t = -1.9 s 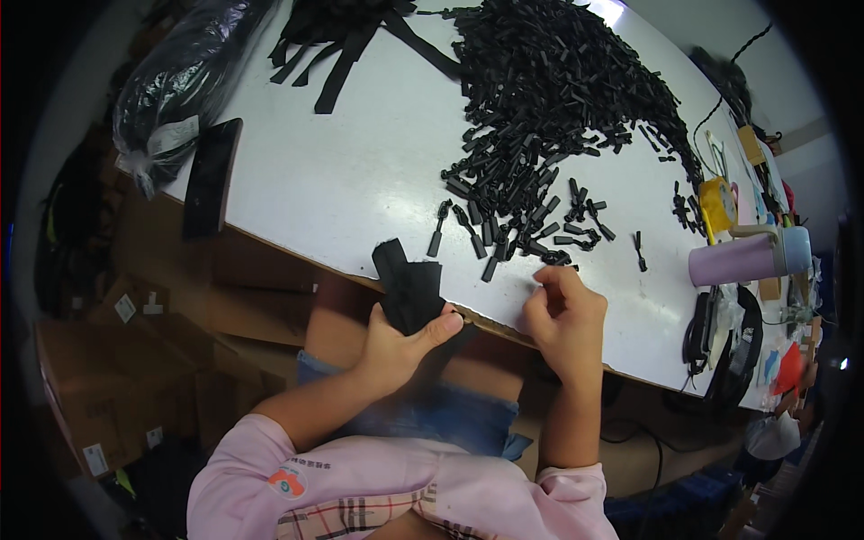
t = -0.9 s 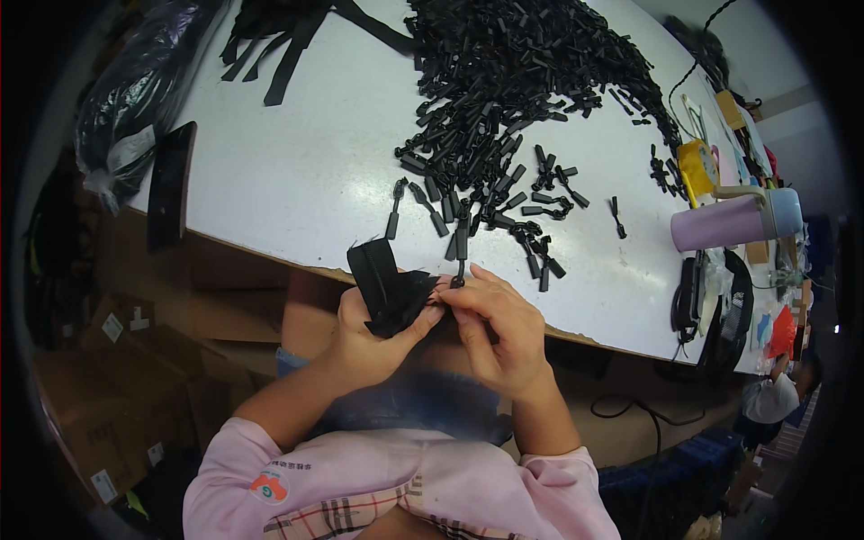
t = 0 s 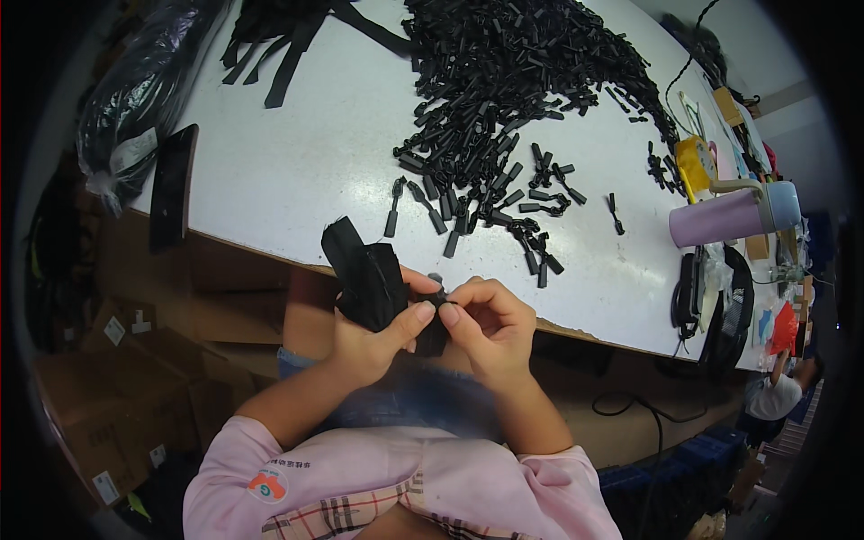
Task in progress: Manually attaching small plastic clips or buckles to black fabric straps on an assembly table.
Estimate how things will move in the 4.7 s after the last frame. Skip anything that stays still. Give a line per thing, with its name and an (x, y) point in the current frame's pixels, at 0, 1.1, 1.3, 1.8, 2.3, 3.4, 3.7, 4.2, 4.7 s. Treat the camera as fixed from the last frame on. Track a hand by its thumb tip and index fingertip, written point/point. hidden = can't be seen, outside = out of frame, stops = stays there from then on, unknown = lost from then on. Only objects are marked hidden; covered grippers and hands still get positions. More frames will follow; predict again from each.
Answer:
bundle of black fabric zipper strips: (373, 283) (379, 305) (366, 287) (387, 283) (373, 299) (392, 283) (397, 289) (390, 287) (380, 282)
left hand: (431, 307)/(427, 285) (431, 318)/(436, 300) (424, 306)/(424, 298) (419, 309)/(421, 299) (429, 325)/(422, 301) (440, 300)/(434, 289) (435, 307)/(432, 294) (435, 305)/(430, 293) (438, 298)/(437, 275)
right hand: (448, 307)/(452, 297) (445, 323)/(443, 316) (442, 316)/(452, 306) (423, 315)/(426, 290) (442, 321)/(439, 318) (463, 297)/(464, 286) (462, 301)/(462, 291) stops

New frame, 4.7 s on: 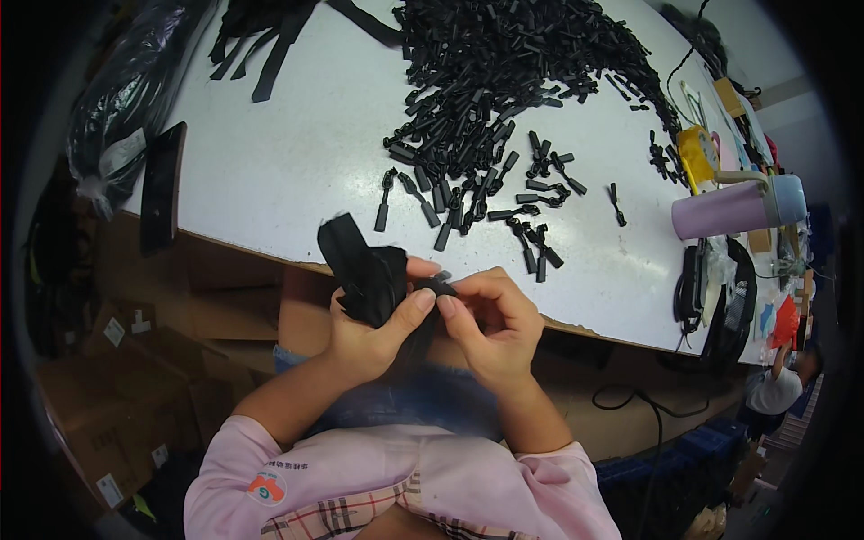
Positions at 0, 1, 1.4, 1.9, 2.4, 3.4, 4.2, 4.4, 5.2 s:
bundle of black fabric zipper strips: (370, 279) (383, 284) (382, 292) (355, 271) (391, 283) (371, 277) (386, 288) stops
black zipper slider with pull tab: (468, 219) (468, 219) (468, 219) (468, 219) (468, 219) (470, 217) (440, 286) (439, 273) hidden
left hand: (430, 296)/(429, 271) (433, 300)/(442, 277) (433, 310)/(437, 292) (412, 287)/(414, 280) (427, 330)/(430, 305) (408, 292)/(421, 281) (432, 313)/(433, 298) (429, 312)/(427, 292) (433, 318)/(433, 299)
right hand: (450, 300)/(454, 290) (445, 303)/(454, 300) (443, 314)/(445, 308) (419, 345)/(429, 330) (429, 320)/(438, 309) (469, 235)/(484, 231) (457, 307)/(461, 297) (449, 308)/(452, 299) (450, 317)/(453, 315)

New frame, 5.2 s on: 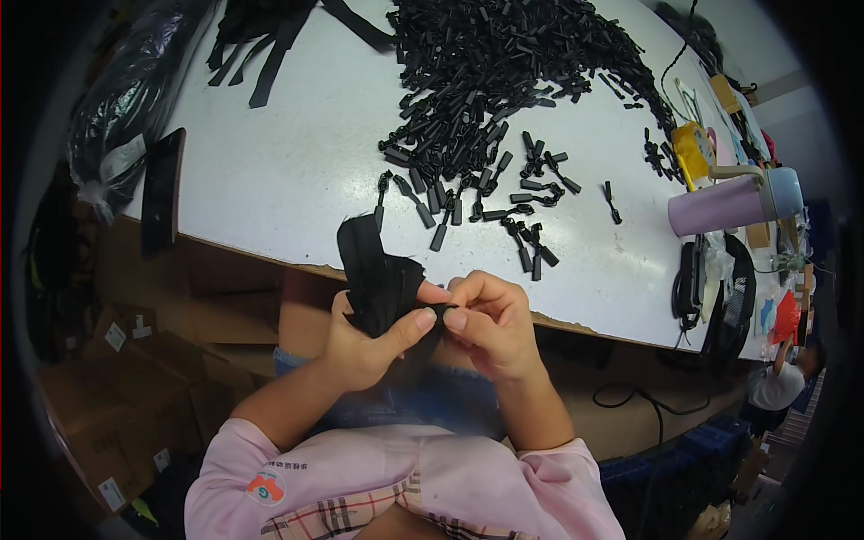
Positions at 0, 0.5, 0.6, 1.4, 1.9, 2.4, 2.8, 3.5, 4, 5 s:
bundle of black fabric zipper strips: (383, 286) (383, 282) (380, 276) (383, 286) (371, 286) (369, 280) (392, 277) (386, 344) (381, 273) (402, 298)
black zipper slider with pull tab: (522, 254) (522, 254) (522, 254) (522, 254) (522, 254) (522, 254) (522, 254) (522, 254) (501, 252) (459, 299)
left hand: (430, 316)/(430, 297) (426, 301)/(438, 280) (425, 300)/(435, 281) (429, 306)/(436, 287) (418, 303)/(422, 298) (419, 304)/(421, 303) (421, 304)/(420, 304) (437, 332)/(440, 323) (420, 295)/(426, 288) (439, 323)/(438, 306)
right hand: (447, 315)/(449, 313) (442, 303)/(449, 299) (439, 306)/(447, 303) (444, 308)/(446, 309) (432, 316)/(439, 303) (421, 327)/(433, 322) (429, 301)/(442, 258) (447, 310)/(443, 309) (499, 253)/(511, 254) (462, 318)/(461, 307)

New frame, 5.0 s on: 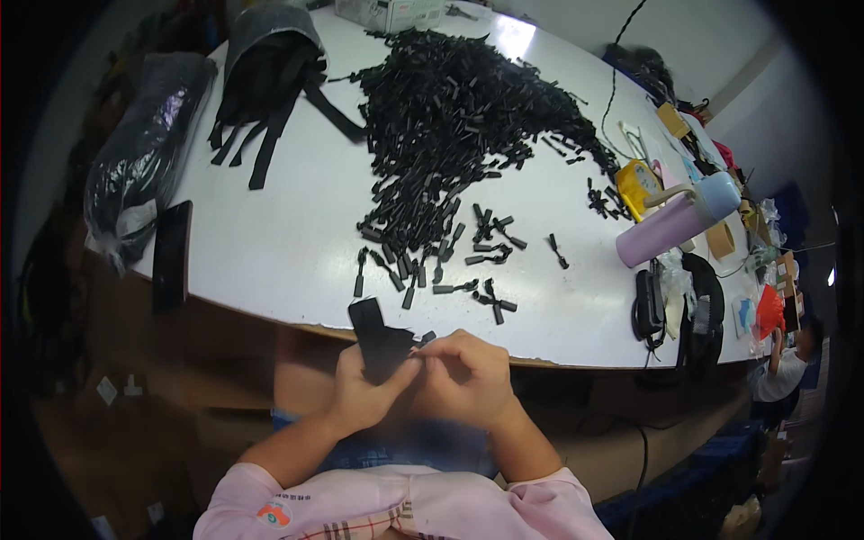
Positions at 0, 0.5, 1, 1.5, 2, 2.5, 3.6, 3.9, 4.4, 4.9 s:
bundle of black fabric zipper strips: (382, 346) (386, 334) (360, 333) (357, 321) (364, 331) (363, 336) (372, 331) (357, 329) (366, 329) (374, 329)
black zipper slider with pull tab: (427, 340) (421, 329) (415, 319) hidden hidden hidden hidden hidden hidden hidden
black zipper slider with pull tab: (502, 304) (502, 304) (502, 304) (502, 304) (502, 304) (502, 304) (502, 304) (502, 304) (502, 304) (412, 317)
left hand: (415, 365)/(412, 351) (417, 356)/(415, 347) (404, 347)/(403, 329) (401, 344)/(405, 330) (407, 348)/(412, 331) (404, 357)/(408, 337) (405, 369)/(406, 344) (401, 351)/(397, 331) (404, 352)/(408, 340) (416, 349)/(413, 338)
right hand: (432, 358)/(429, 347) (436, 350)/(429, 339) (408, 356)/(419, 338) (422, 347)/(422, 344) (416, 349)/(420, 345) (417, 356)/(415, 358) (409, 357)/(410, 337) (421, 359)/(417, 353) (449, 322)/(461, 312) (440, 346)/(435, 333)

